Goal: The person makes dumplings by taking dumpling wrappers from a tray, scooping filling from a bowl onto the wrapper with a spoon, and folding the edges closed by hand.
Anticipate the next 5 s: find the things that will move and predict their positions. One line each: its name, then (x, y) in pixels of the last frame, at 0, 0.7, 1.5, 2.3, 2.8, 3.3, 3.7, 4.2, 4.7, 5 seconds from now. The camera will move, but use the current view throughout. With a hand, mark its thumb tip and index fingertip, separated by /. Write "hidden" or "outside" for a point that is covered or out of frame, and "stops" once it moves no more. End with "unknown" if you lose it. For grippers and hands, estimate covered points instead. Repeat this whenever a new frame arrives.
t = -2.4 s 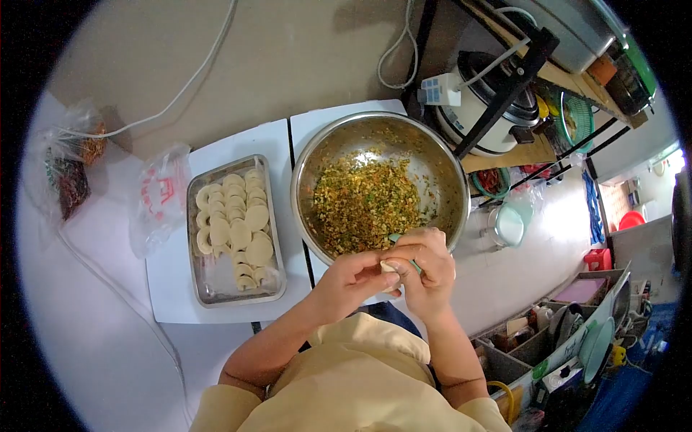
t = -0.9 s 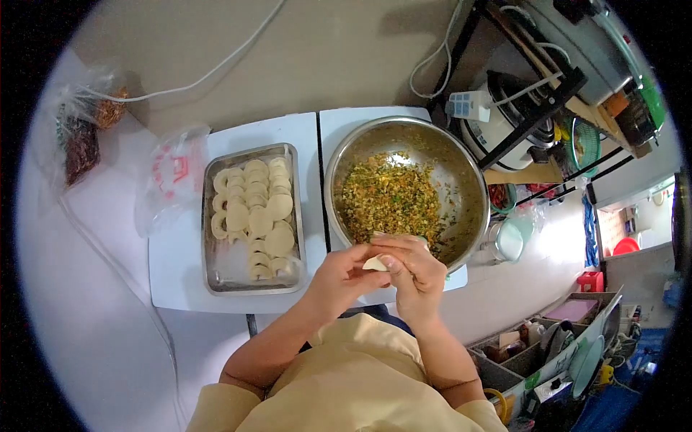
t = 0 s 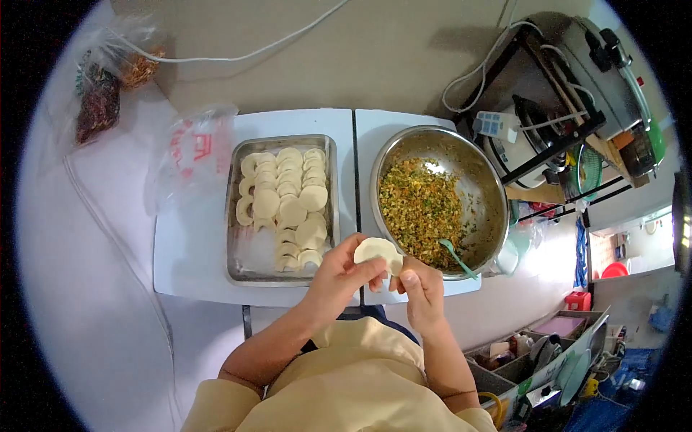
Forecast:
folded pale dumpling: (377, 253) (332, 273) (259, 236) (267, 232) stops
round dumpling wrapper: (266, 204) (266, 204) (266, 204) (267, 204) (254, 194) (336, 226) (387, 240) (387, 236) (390, 234) (409, 247)
mint green plastic spoon: (456, 257) (456, 257) (456, 257) (456, 257) (456, 257) (459, 258) (454, 254) (447, 269) (453, 264) (465, 253)
left hand: (381, 261)/(383, 252) (333, 277)/(336, 251) (257, 239)/(253, 229) (260, 207)/(251, 205) (259, 196)/(249, 190) (320, 213)/(329, 204) (385, 225)/(391, 222) (387, 224)/(392, 218) (390, 225)/(394, 218) (405, 234)/(415, 234)
right hand: (397, 273)/(394, 284) (348, 273)/(343, 267) (342, 276)/(340, 249) (463, 272)/(459, 260) (484, 283)/(493, 260) (467, 275)/(469, 263) (478, 261)/(472, 257) (472, 276)/(463, 273) (491, 267)/(474, 267) (505, 263)/(488, 259)

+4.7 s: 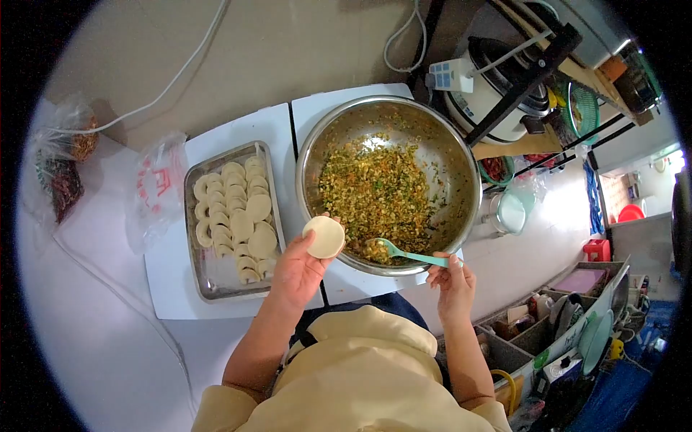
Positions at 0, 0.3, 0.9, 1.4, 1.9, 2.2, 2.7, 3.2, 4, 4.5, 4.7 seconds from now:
round dumpling wrapper: (323, 237) (347, 247) (372, 222) (380, 227) (373, 226) (371, 226) (386, 242) (406, 270) stops
mint green plastic spoon: (411, 255) (421, 241) (391, 254) (445, 230) (433, 257) (445, 248) (412, 256) (406, 238) stops
left hand: (312, 231)/(324, 217) (332, 237)/(352, 231) (357, 211)/(376, 205) (367, 218)/(385, 208) (360, 213)/(378, 204) (360, 214)/(376, 205) (372, 223)/(394, 219) (408, 292)/(416, 239) (407, 283)/(417, 246) (400, 273)/(410, 241) (408, 277)/(404, 217)
right hand: (454, 255)/(435, 256) (470, 250)/(448, 246) (395, 302)/(395, 282) (485, 264)/(471, 249) (450, 295)/(453, 284) (456, 280)/(459, 270) (417, 282)/(421, 268) (410, 285)/(416, 273) (412, 276)/(417, 263) (411, 266)/(423, 252) (411, 267)/(413, 253)

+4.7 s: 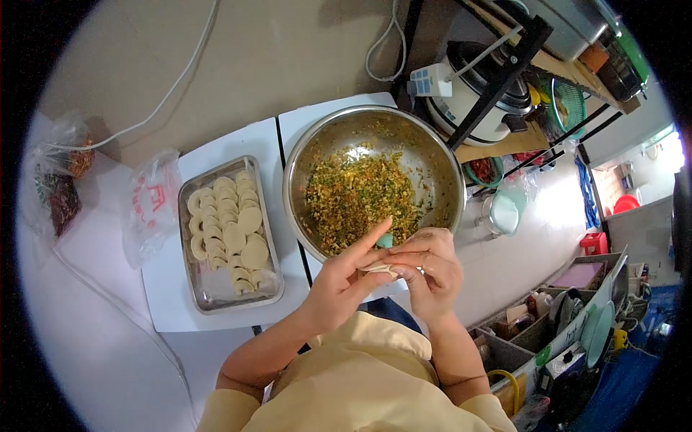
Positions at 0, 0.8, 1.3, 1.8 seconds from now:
round dumpling wrapper: (379, 269) (376, 266) (368, 265) (391, 253)
left hand: (389, 278)/(383, 221) (384, 273)/(376, 211) (371, 274)/(380, 243) (389, 271)/(391, 237)
right hand: (392, 268)/(392, 254) (382, 263)/(376, 254) (375, 271)/(370, 253) (414, 257)/(409, 239)

